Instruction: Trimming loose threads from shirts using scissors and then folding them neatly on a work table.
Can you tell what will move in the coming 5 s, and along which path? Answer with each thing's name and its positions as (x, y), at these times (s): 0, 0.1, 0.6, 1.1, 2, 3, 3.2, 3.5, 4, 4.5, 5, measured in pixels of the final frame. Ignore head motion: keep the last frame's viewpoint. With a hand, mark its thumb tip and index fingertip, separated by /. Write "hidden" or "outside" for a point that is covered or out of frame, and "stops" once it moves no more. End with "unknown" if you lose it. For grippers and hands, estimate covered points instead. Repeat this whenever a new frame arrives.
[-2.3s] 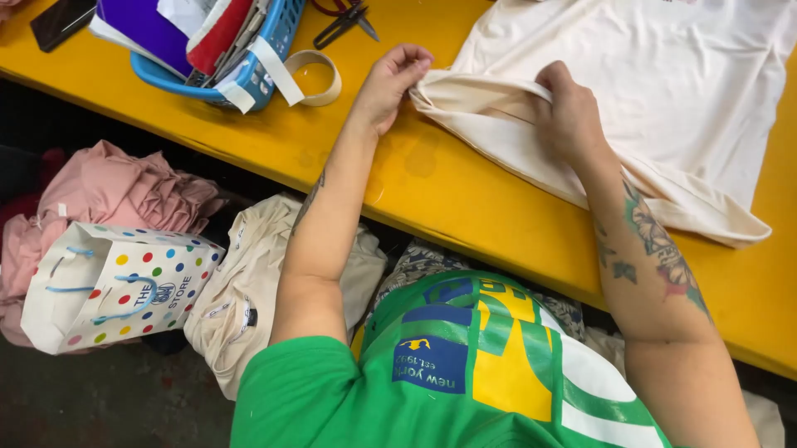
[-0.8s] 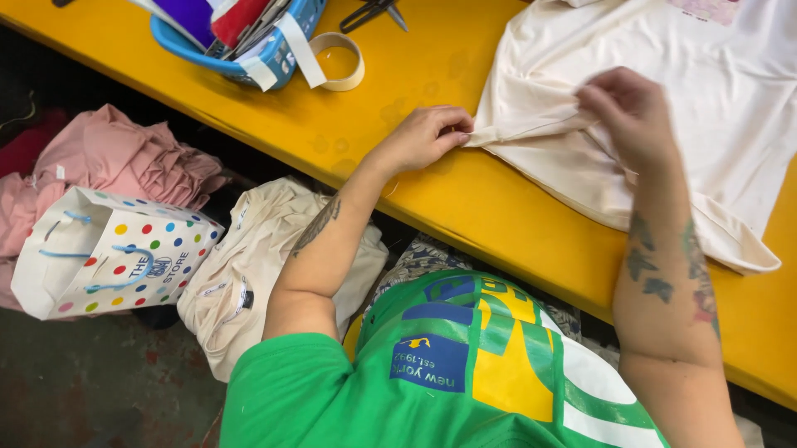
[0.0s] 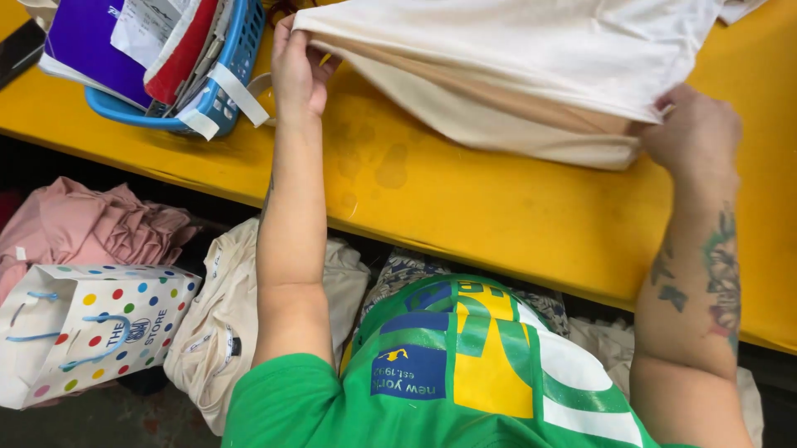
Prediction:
cream T-shirt with pink print: (523, 62) (530, 60) (574, 42) (573, 46) (577, 28) (552, 32) (553, 48) (559, 34) (550, 25) (558, 17) outside
black thread snips: (298, 52) (298, 52) (298, 52) (298, 52) (298, 52) (298, 52) (298, 52) (298, 52) (380, 29) (475, 4) outside
left hand: (308, 26)/(305, 20) (309, 26)/(304, 15) (395, 74)/(390, 44) (533, 105)/(534, 107) (381, 70)/(385, 64) (316, 42)/(310, 29) (349, 33)/(347, 16) (464, 54)/(464, 35) (301, 57)/(302, 46) (316, 41)/(313, 25) outside
right hand: (649, 133)/(656, 113) (645, 127)/(646, 128) (729, 48)/(716, 37) (731, 50)/(705, 35) (730, 53)/(730, 36) (749, 51)/(735, 17) (676, 48)/(691, 18) (549, 82)/(548, 82) (529, 86)/(527, 81) (731, 38)/(718, 10) (596, 13)/(602, 14)

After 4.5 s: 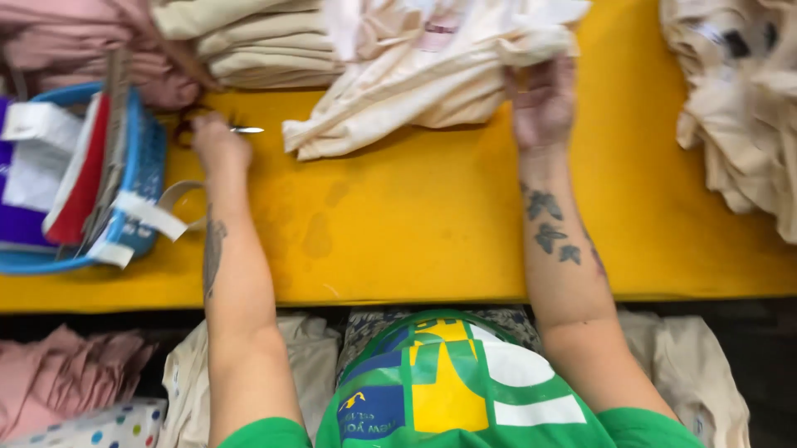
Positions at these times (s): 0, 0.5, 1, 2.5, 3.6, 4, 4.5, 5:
cream T-shirt with pink print: (430, 68) (432, 33) (445, 26) (440, 30) (433, 37) (428, 36) (434, 35) (435, 34)
black thread snips: (341, 86) (418, 44) (433, 68) (432, 67) (435, 70) (440, 65) (430, 58) (420, 58)
left hand: (230, 136)/(223, 123) (425, 44)/(426, 45) (436, 70)/(430, 70) (439, 69)/(433, 70) (442, 69)/(436, 69) (454, 64)/(437, 41) (437, 73)/(433, 45) (420, 77)/(423, 45)
right hand: (567, 55)/(550, 35) (459, 58)/(465, 57) (452, 44)/(451, 56) (447, 45)/(447, 49) (447, 45)/(447, 49) (458, 47)/(458, 40) (450, 57)/(453, 44) (452, 50)/(456, 43)

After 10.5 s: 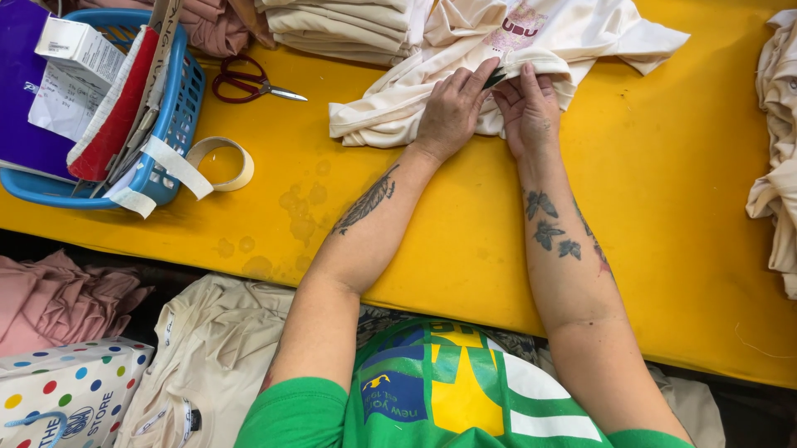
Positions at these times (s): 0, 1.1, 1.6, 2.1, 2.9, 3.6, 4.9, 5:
cream T-shirt with pink print: (498, 52) (542, 88) (529, 100) (518, 122) (521, 104) (517, 90) (542, 88) (543, 89)
black thread snips: (494, 78) (384, 125) (349, 135) (371, 169) (313, 113) (361, 124) (481, 114) (480, 115)
left hand: (486, 92)/(494, 56) (382, 131)/(387, 122) (369, 132)/(368, 133) (381, 168)/(391, 157) (314, 82)/(298, 63) (370, 95)/(370, 70) (479, 121)/(494, 86) (482, 125)/(492, 87)
right hand: (527, 63)/(523, 64) outside/(769, 69) (778, 141)/(741, 123) (750, 131)/(750, 159) (722, 128)/(718, 133) (533, 93)/(538, 95) (521, 102)/(529, 99) (519, 103)/(527, 99)

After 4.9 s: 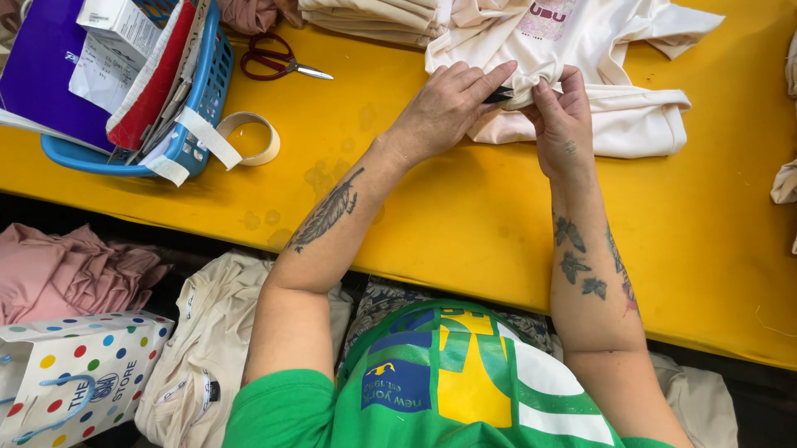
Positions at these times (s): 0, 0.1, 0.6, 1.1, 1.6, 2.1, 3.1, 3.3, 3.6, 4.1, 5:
cream T-shirt with pink print: (560, 68) (561, 69) (563, 69) (562, 69) (469, 99) (441, 97) (448, 103) (452, 103) (452, 107) (465, 107) (459, 96)
black thread snips: (497, 95) (496, 95) (502, 101) (468, 107) (445, 114) (430, 119) (460, 85) (466, 88) (451, 79) (370, 90) (370, 90)
left hand: (495, 102)/(512, 65) (498, 106)/(510, 66) (494, 111)/(512, 78) (497, 132)/(496, 81) (320, 69)/(300, 17) (460, 135)/(445, 91) (478, 101)/(476, 78) (490, 76)/(489, 78) (474, 84)/(476, 75) (279, 56)/(286, 25) (294, 91)/(274, 85)
right hand: (539, 83)/(547, 80) (537, 83)/(545, 80) (531, 82)/(541, 82) (513, 96)/(516, 84) (596, 71)/(603, 49) (488, 148)/(494, 138) (557, 84)/(566, 69) (550, 86)/(560, 71) (523, 108)/(526, 84) (537, 91)/(552, 99) (570, 124)/(592, 81)

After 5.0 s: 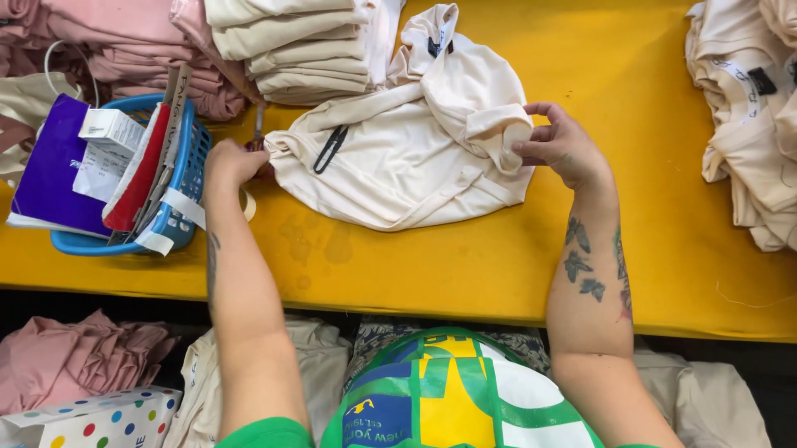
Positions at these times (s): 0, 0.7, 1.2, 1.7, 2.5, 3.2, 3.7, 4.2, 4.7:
cream T-shirt with pink print: (411, 143) (408, 136) (405, 139) (406, 137) (462, 122) (469, 125) (462, 130) (461, 127) (471, 126)
red-handled scissors: (257, 139) (463, 134) (462, 138) (468, 139) (263, 134) stops
left hand: (268, 163)/(251, 161) (451, 159)/(454, 123) (442, 163)/(452, 134) (464, 161)/(463, 146) (273, 149)/(258, 144) (441, 97)/(438, 88) (436, 103)/(438, 97) (416, 87)/(429, 73) (463, 122)/(459, 94)
right hand: (513, 150)/(524, 110) (519, 108)/(519, 111) (519, 104)/(521, 113) (519, 102)/(521, 111) (432, 82)/(436, 62) (511, 91)/(513, 93) (487, 106)/(499, 105) (485, 97)/(475, 144) (500, 93)/(496, 86)

